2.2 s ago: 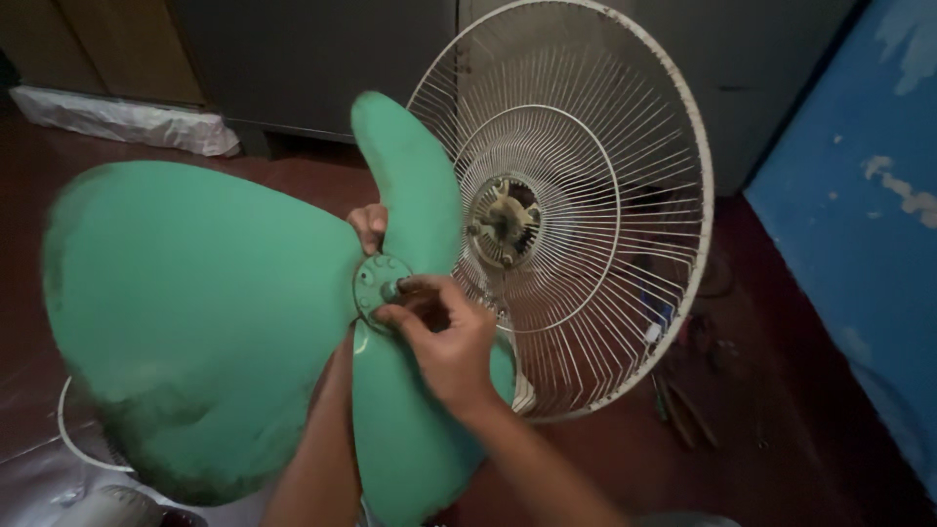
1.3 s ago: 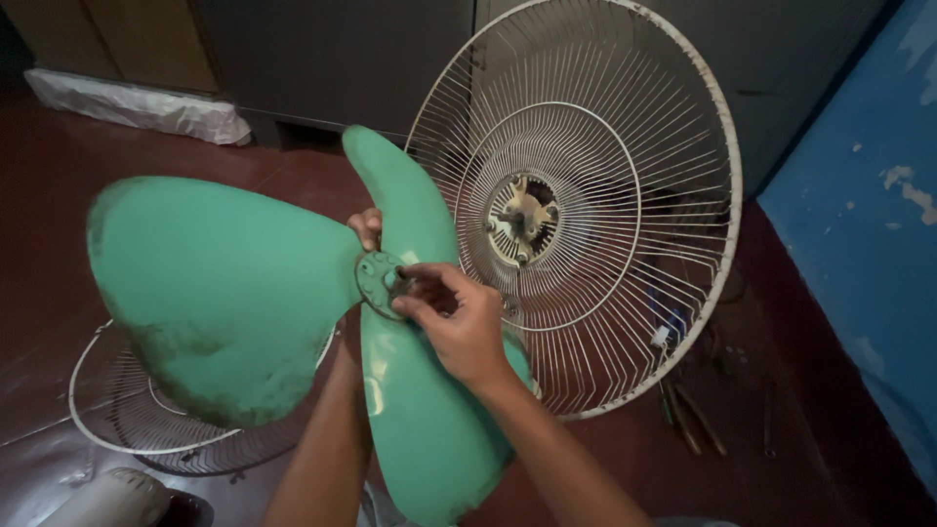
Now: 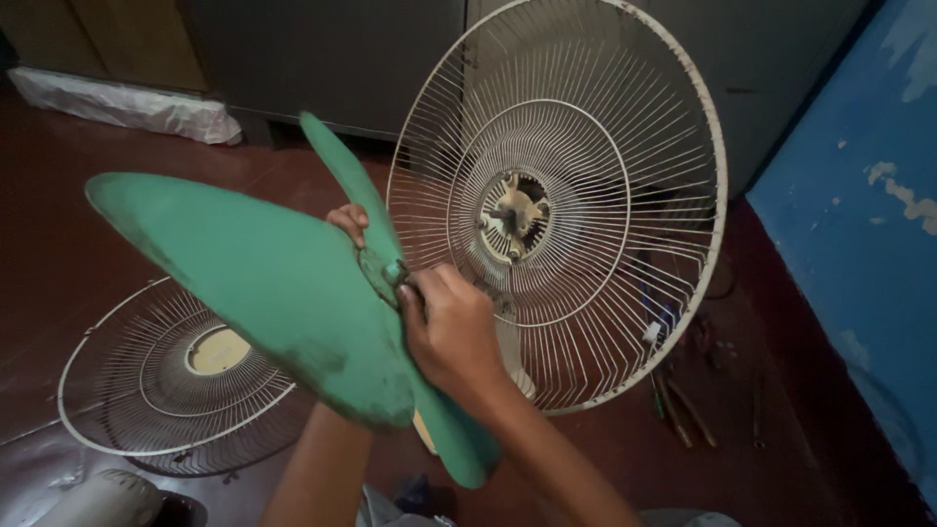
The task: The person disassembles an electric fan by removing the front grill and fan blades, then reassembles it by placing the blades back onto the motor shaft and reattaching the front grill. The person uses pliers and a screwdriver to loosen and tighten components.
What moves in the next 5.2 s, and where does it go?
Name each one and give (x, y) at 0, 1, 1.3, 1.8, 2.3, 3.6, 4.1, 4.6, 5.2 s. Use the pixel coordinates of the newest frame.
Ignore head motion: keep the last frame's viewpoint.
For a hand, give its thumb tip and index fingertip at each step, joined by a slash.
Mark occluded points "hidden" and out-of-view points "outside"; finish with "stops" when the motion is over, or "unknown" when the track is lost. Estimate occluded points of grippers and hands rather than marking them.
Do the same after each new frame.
green three-blade fan propeller: (381, 275) (384, 276) (391, 274) (402, 263) (405, 270) (375, 278) (380, 277) (396, 267) (390, 299)
left hand: (361, 267)/(360, 256) (372, 283)/(367, 259) (385, 286)/(372, 263) (385, 232)/(380, 220) (398, 240)/(390, 247) (352, 265)/(353, 257) (336, 238)/(343, 228) (354, 241)/(363, 229) (356, 236)/(369, 220)
right hand: (402, 289)/(409, 286) (408, 283)/(419, 285) (411, 288)/(421, 287) (409, 288)/(427, 293) (416, 297)/(425, 296) (391, 288)/(405, 294) (400, 289)/(414, 291) (393, 308)/(423, 296) (390, 328)/(414, 320)

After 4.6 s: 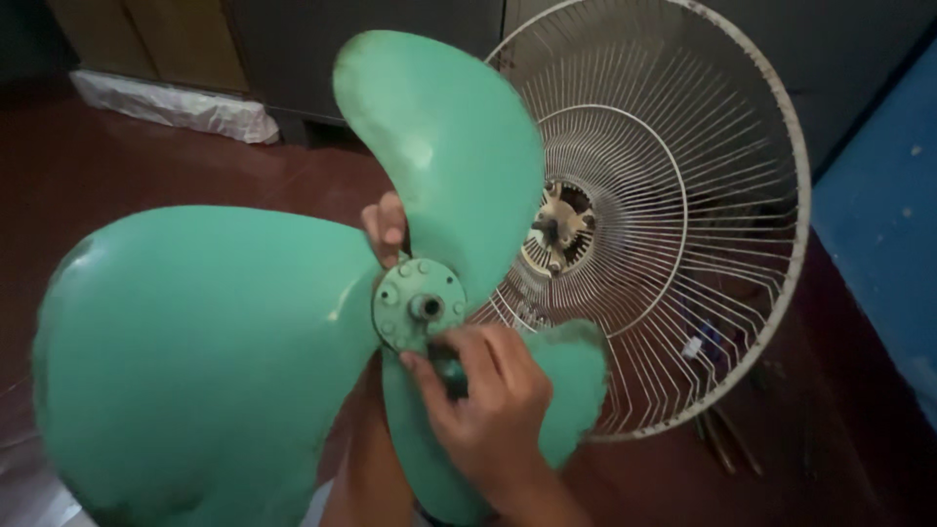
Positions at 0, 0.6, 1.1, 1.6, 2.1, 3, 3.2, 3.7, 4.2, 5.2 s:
green three-blade fan propeller: (419, 305) (412, 340) (418, 347) (421, 354) (415, 355) (393, 292) (394, 289) (435, 257) (410, 251) (404, 268)
left hand: (374, 273)/(385, 258) (377, 266)/(393, 247) (388, 273)/(407, 252) (385, 275)/(409, 250) (382, 275)/(410, 247) (376, 267)/(412, 231) (374, 258)/(414, 222) (419, 145)/(452, 144) (394, 174)/(403, 173) (375, 194)/(410, 197)
right hand: (413, 354)/(448, 342) (409, 376)/(437, 369) (411, 380)/(446, 372) (419, 384)/(451, 381) (413, 379)/(442, 377) (401, 316)/(418, 312) (433, 314)/(440, 312) (676, 373)/(767, 359) (641, 363)/(684, 328) (525, 228)/(514, 216)

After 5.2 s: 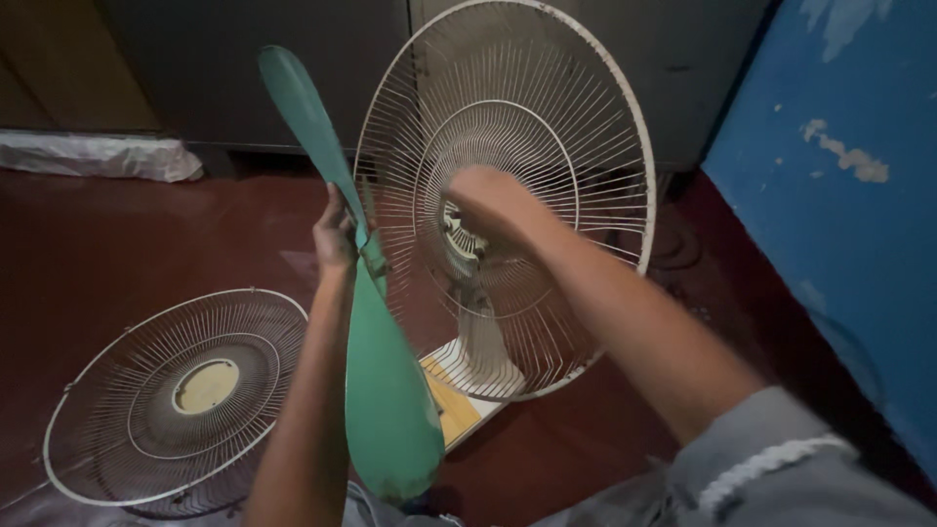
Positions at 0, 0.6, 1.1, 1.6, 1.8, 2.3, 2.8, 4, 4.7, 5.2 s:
green three-blade fan propeller: (365, 256) (368, 268) (372, 263) (370, 265) (368, 261) (370, 257) (367, 210) (389, 203) stops
white fan body with rear grill: (476, 222) (476, 222) (476, 222) (476, 222) (476, 222) (476, 222) (432, 224) (447, 227) (449, 229) (455, 226)
left hand: (329, 192)/(358, 193) (331, 198)/(355, 189) (335, 198)/(362, 194) (333, 196)/(362, 191) (330, 198)/(360, 193) (336, 186)/(366, 184) (346, 131)/(377, 144) (370, 134)/(386, 161) (367, 144)/(384, 171) (369, 141)/(360, 177)
right hand: (466, 200)/(455, 193) (459, 217)/(453, 223) (453, 213)/(441, 207) (458, 208)/(444, 200) (472, 198)/(456, 185) (459, 173)/(454, 156) (556, 234)/(590, 134) (539, 248)/(568, 141) (538, 251)/(565, 147) (536, 252)/(559, 148)

